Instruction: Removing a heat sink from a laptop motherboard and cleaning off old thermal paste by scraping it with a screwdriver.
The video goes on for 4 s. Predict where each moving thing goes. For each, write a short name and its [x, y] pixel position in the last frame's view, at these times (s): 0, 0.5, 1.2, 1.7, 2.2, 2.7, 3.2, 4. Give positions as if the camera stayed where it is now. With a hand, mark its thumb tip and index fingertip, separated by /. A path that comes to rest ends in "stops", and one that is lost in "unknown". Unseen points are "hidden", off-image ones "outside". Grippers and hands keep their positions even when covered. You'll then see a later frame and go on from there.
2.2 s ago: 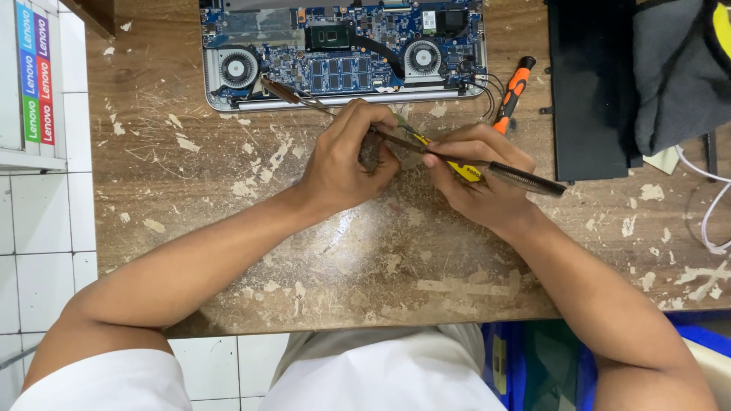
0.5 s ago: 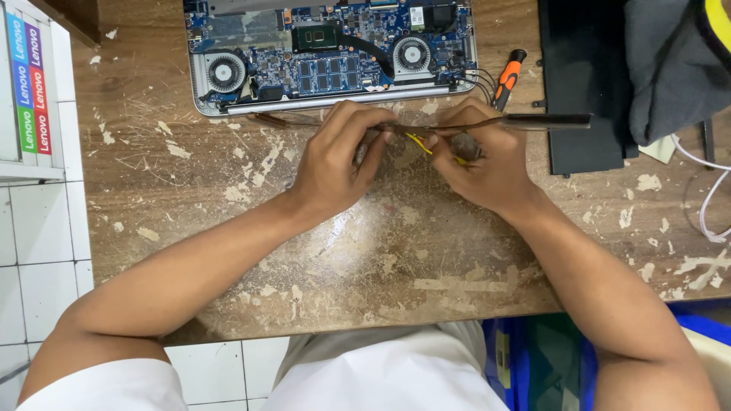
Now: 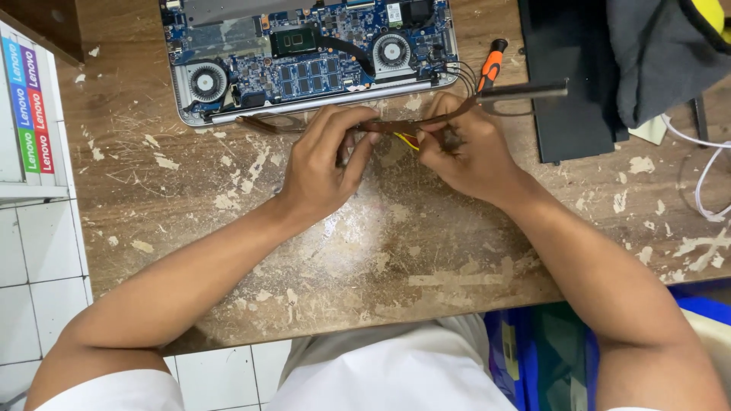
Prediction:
copper heat sink: [396, 124] [402, 119] [399, 121] [411, 134] [408, 136] stops
left hand: [374, 131]/[379, 112] [370, 131]/[377, 108] [375, 137]/[371, 107] [392, 152]/[392, 116] [384, 148]/[386, 113] [389, 153]/[387, 126] [383, 155]/[388, 142] [378, 151]/[373, 150]
right hand: [416, 134]/[421, 140] [423, 119]/[433, 128] [427, 126]/[425, 106] [413, 151]/[407, 112] [406, 161]/[409, 114] [408, 156]/[419, 109] [416, 157]/[428, 109] [409, 160]/[421, 111]

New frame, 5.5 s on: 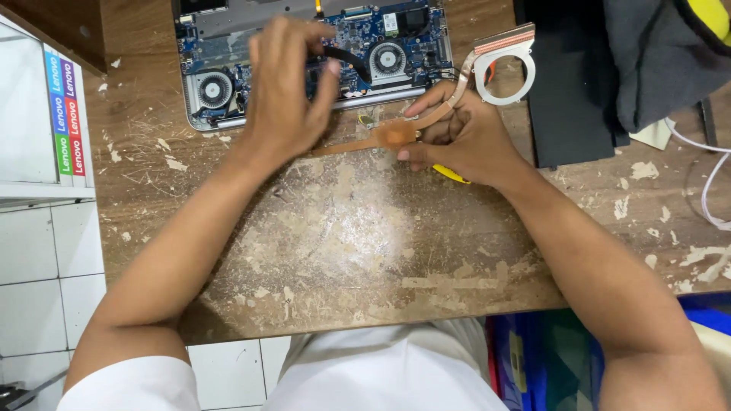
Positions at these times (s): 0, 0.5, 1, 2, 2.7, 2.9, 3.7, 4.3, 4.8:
right hand: [402, 156]/[410, 120] [408, 154]/[413, 113] [404, 154]/[410, 109] [407, 153]/[413, 109] [426, 150]/[420, 111] [421, 147]/[418, 115] [419, 143]/[423, 125] [420, 142]/[410, 132] [421, 149]/[414, 133]

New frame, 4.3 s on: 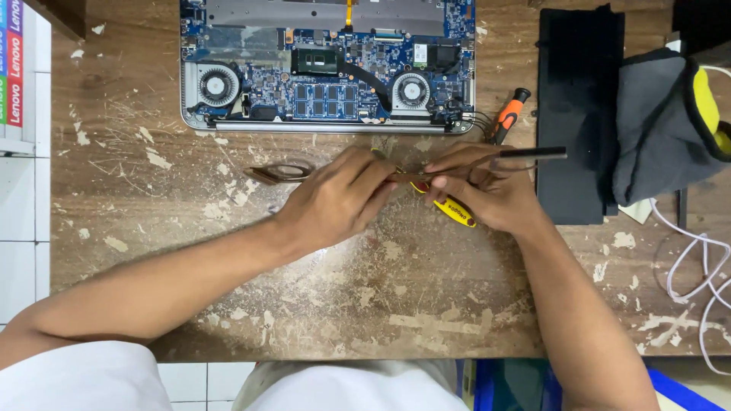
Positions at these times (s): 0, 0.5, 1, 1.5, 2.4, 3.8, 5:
copper heat sink: [411, 177] [413, 182] [403, 190] [395, 234] [361, 196] [363, 194] [364, 188]
yellow-handled scraping tool: [426, 192] [426, 192] [426, 192] [426, 192] [468, 178] [420, 181] [405, 196]
left hand: [391, 183]/[396, 173] [395, 187]/[396, 183] [402, 202]/[400, 191] [388, 244]/[411, 216] [375, 203]/[381, 201] [380, 199]/[393, 191] [326, 120]/[412, 153]
right hand: [433, 183]/[424, 170] [433, 189]/[429, 172] [459, 174]/[463, 174] [415, 178]/[445, 130] [483, 181]/[460, 173] [438, 184]/[423, 176] [422, 194]/[409, 198]

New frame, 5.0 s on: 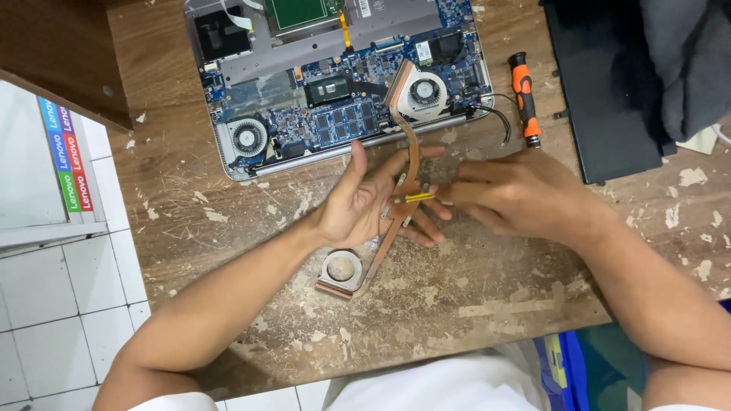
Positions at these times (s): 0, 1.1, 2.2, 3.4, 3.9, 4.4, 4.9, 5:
yellow-handled scraping tool: [445, 194] [440, 202] [466, 169] [486, 152] [482, 156] [455, 195] [462, 178] [459, 189]
left hand: [357, 147]/[443, 153] [354, 139]/[443, 141] [344, 139]/[446, 145] [351, 152]/[447, 163] [346, 152]/[436, 158] [338, 151]/[439, 140] [324, 145]/[428, 125] [327, 148]/[428, 127]
right hand: [462, 188]/[450, 195] [464, 192]/[439, 205] [474, 178]/[456, 176] [494, 161]/[485, 161] [490, 163]/[481, 162] [470, 192]/[453, 196] [477, 183]/[464, 181] [474, 188]/[459, 186]

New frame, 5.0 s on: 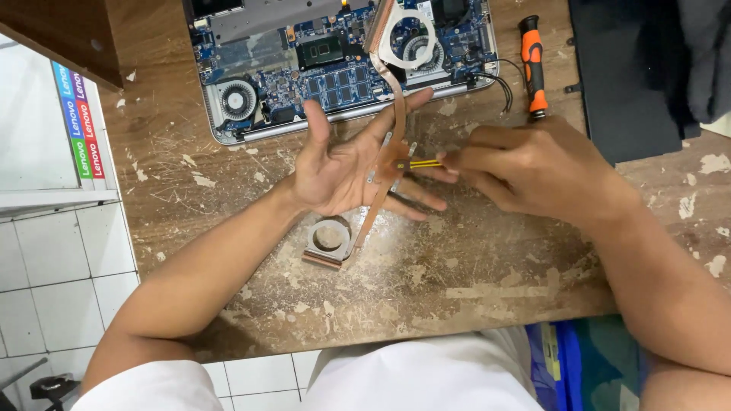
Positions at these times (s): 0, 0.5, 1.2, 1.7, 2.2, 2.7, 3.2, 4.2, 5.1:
copper heat sink: [391, 162] [386, 153] [389, 164] [390, 174] [386, 177] [390, 191] [394, 194] [396, 185] [393, 177]
yellow-handled scraping tool: [452, 162] [453, 148] [429, 162] [452, 151] [447, 150] [443, 178] [437, 180] [439, 177] [429, 178]
left hand: [306, 106]/[421, 93] [297, 99]/[416, 80] [310, 101]/[426, 94] [320, 100]/[435, 109] [329, 99]/[440, 117] [348, 121]/[448, 142] [380, 142]/[452, 147] [387, 139]/[443, 141] [383, 139]/[435, 126]
right hand: [468, 161]/[452, 159] [465, 150]/[457, 150] [444, 156]/[432, 165] [458, 155]/[446, 156] [449, 158]/[445, 156] [445, 180]/[438, 175] [443, 180]/[433, 180] [442, 184]/[442, 190] [428, 184]/[425, 188]

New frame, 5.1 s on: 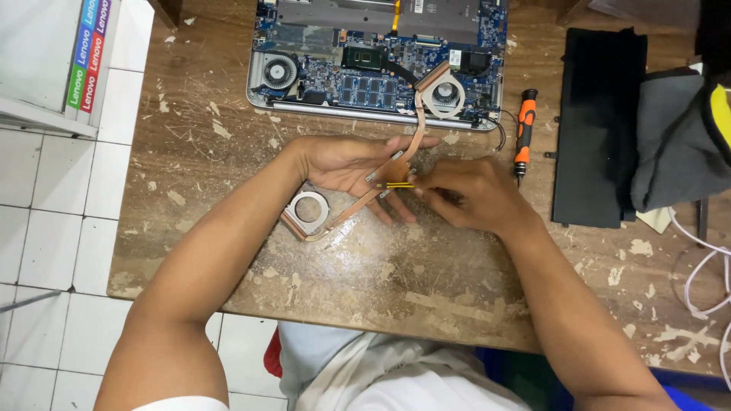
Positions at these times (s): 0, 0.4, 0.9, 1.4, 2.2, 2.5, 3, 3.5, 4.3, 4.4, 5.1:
copper heat sink: [393, 174] [391, 174] [388, 173] [390, 179] [385, 169] [382, 174] [380, 188] [387, 196] [386, 194] [389, 201] [389, 200]
yellow-handled scraping tool: [421, 185] [419, 187] [427, 168] [434, 167] [434, 152] [440, 155] [441, 179] [445, 204] [467, 202] [470, 209] [466, 209]
left hand: [397, 135]/[438, 145] [387, 125]/[435, 142] [370, 114]/[437, 139] [381, 113]/[432, 149] [380, 119]/[426, 143] [389, 168]/[425, 146] [386, 181]/[419, 162] [397, 212]/[404, 192] [400, 214]/[406, 186] stops
right hand: [420, 191]/[416, 192] [419, 190]/[416, 195] [427, 170]/[431, 179] [436, 167]/[439, 175] [435, 157]/[434, 157] [438, 151]/[437, 146] [438, 175]/[436, 175] [438, 202]/[443, 199] [468, 208]/[472, 206] [470, 206]/[473, 206] [464, 207]/[467, 207]

